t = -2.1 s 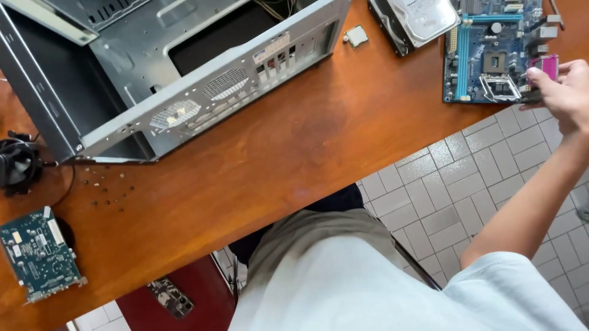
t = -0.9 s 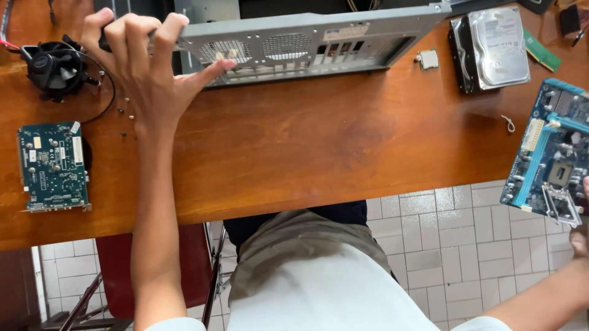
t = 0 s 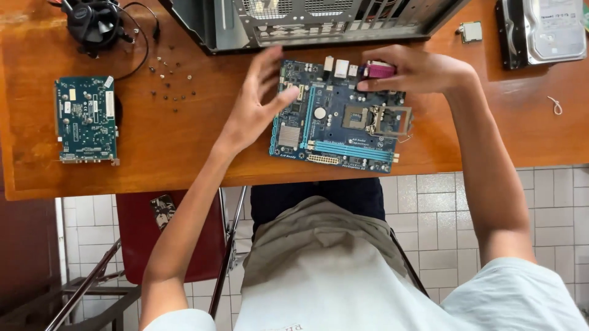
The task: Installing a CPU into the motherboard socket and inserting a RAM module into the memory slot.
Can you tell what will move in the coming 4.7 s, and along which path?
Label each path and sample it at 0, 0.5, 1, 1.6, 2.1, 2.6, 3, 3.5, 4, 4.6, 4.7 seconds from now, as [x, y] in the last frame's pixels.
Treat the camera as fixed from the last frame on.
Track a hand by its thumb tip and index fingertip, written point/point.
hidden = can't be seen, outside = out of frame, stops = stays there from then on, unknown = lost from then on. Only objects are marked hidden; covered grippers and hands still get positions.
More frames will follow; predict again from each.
square silver CPU: [471, 32] [471, 32] [471, 32] [471, 35] [409, 57] [327, 65] [333, 61] [335, 64] [336, 61] [336, 65] [335, 70]
left hand: [291, 87]/[281, 51] [326, 91]/[323, 59] [325, 81]/[328, 50] [322, 83]/[326, 53] [343, 98]/[345, 50] [326, 74]/[322, 33] [327, 75]/[321, 40] [328, 79]/[323, 38] [330, 83]/[326, 40] [325, 70]/[317, 42] [325, 71]/[317, 43]
right hand: [361, 89]/[381, 83] [344, 82]/[363, 72] [474, 22]/[477, 14] [470, 42]/[477, 33] [413, 61]/[420, 44] [337, 67]/[334, 52] [338, 67]/[344, 64] [344, 55]/[347, 69] [343, 52]/[343, 62] [343, 56]/[354, 72] [340, 63]/[347, 75]

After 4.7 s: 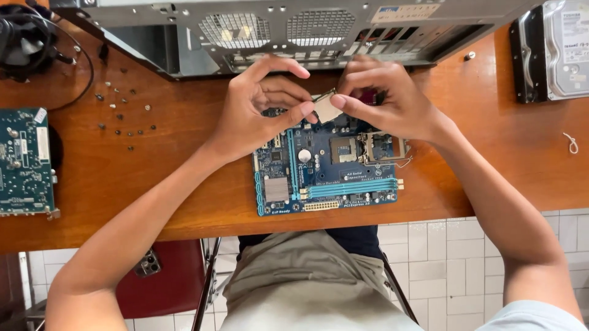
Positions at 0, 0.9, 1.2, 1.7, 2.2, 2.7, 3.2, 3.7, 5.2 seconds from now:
square silver CPU: [327, 108] [324, 121] [334, 133] [342, 148] stops
left hand: [315, 112]/[305, 77] [332, 144]/[314, 101] [336, 148]/[326, 113] [339, 167]/[342, 141] [349, 167]/[350, 134] [347, 172]/[351, 136] [350, 169]/[354, 131] [351, 167]/[352, 127] [336, 166]/[340, 150]
right hand: [333, 100]/[341, 112] [330, 117]/[339, 125] [346, 89]/[348, 102] [361, 78]/[337, 78] [349, 83]/[328, 85] [349, 81]/[328, 84] [348, 82]/[329, 83] [341, 88]/[328, 82] [369, 131]/[373, 124]

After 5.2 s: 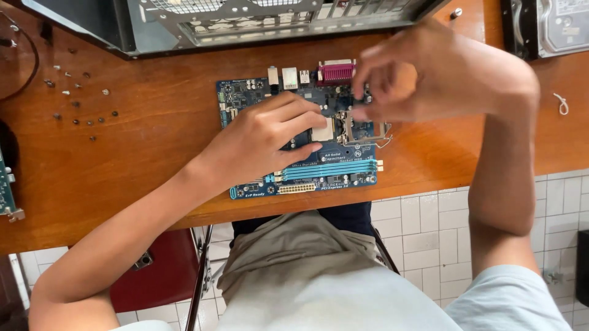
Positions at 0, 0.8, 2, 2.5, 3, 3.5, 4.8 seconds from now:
left hand: [318, 143]/[320, 127] [318, 146]/[323, 120] [306, 146]/[321, 120] [316, 149]/[322, 117] [314, 146]/[326, 120] [315, 145]/[326, 130] [320, 150]/[306, 103]
right hand: [349, 103]/[354, 95] [354, 137]/[331, 134] [354, 163]/[341, 162] [348, 154]/[335, 90] [345, 143]/[329, 78] [343, 153]/[322, 83] [325, 149]/[317, 73]

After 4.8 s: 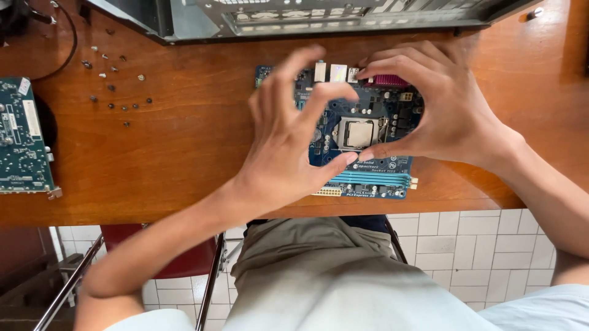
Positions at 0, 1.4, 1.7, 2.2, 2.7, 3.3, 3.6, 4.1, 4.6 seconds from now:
left hand: [357, 158]/[350, 109] [347, 148]/[295, 96] [356, 153]/[301, 97] [352, 171]/[364, 158] [361, 205]/[337, 164] [359, 205]/[330, 159] [358, 205]/[331, 153] [355, 205]/[336, 159] [309, 147]/[301, 73]
right hand: [361, 157]/[364, 74] [346, 160]/[361, 66] [355, 160]/[362, 64] [367, 162]/[364, 68] [366, 167]/[363, 70] [365, 168]/[362, 72] [365, 169]/[363, 71] [369, 172]/[363, 68] [374, 121]/[371, 64]

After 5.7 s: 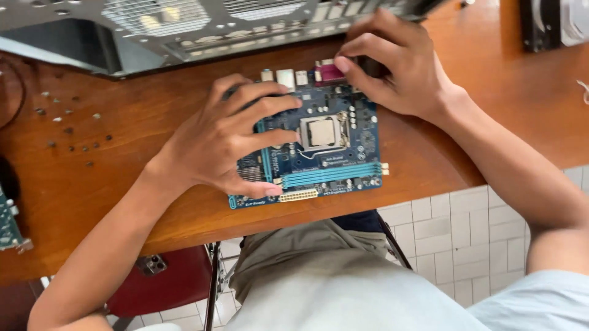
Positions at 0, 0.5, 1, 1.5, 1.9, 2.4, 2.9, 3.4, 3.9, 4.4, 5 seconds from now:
left hand: [284, 193]/[294, 139] [277, 169]/[288, 123] [249, 95]/[259, 83] [263, 100]/[265, 72] [252, 86]/[249, 66] [252, 104]/[248, 29] [252, 96]/[252, 36] [259, 11]/outside [248, 29]/outside [280, 112]/[276, 55] [273, 94]/[275, 64]
right hand: [341, 58]/[345, 50] [449, 81]/[462, 64] [415, 193]/[425, 188] [290, 184]/[293, 188] [284, 174]/[286, 176] [298, 186]/[298, 185] [285, 204]/[284, 202] [315, 260]/[305, 250] [404, 93]/[403, 84] [339, 119]/[341, 42] [331, 78]/[324, 48]

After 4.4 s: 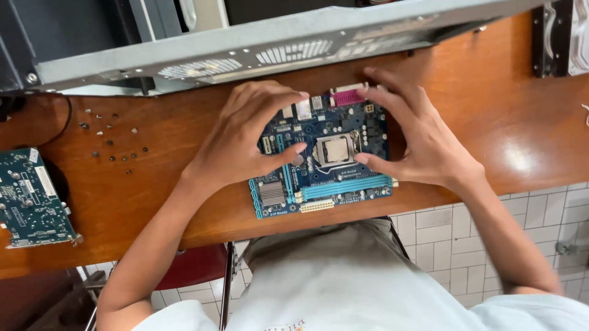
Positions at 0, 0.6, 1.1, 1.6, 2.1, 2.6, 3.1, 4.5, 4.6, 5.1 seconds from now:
green RAM stick: hidden hidden outside outside outside outside outside [383, 143] [359, 151] [329, 139]
green RAM stick: hidden hidden hidden hidden hidden hidden hidden [403, 155] [376, 160] [397, 185]
left hand: [305, 147]/[304, 97] [299, 130]/[302, 103] [298, 130]/[303, 105] [302, 171]/[308, 112] [302, 161]/[306, 104] [295, 127]/[303, 110] [290, 128]/[298, 106] [311, 176]/[305, 133] [315, 190]/[307, 133] [296, 156]/[290, 121]
right hand: [360, 155]/[366, 85] [353, 114]/[349, 87] [352, 113]/[351, 88] [397, 120]/[402, 95] outside outside [551, 49]/outside [417, 155]/[424, 156] [381, 164]/[392, 168] [393, 202]/[409, 181]

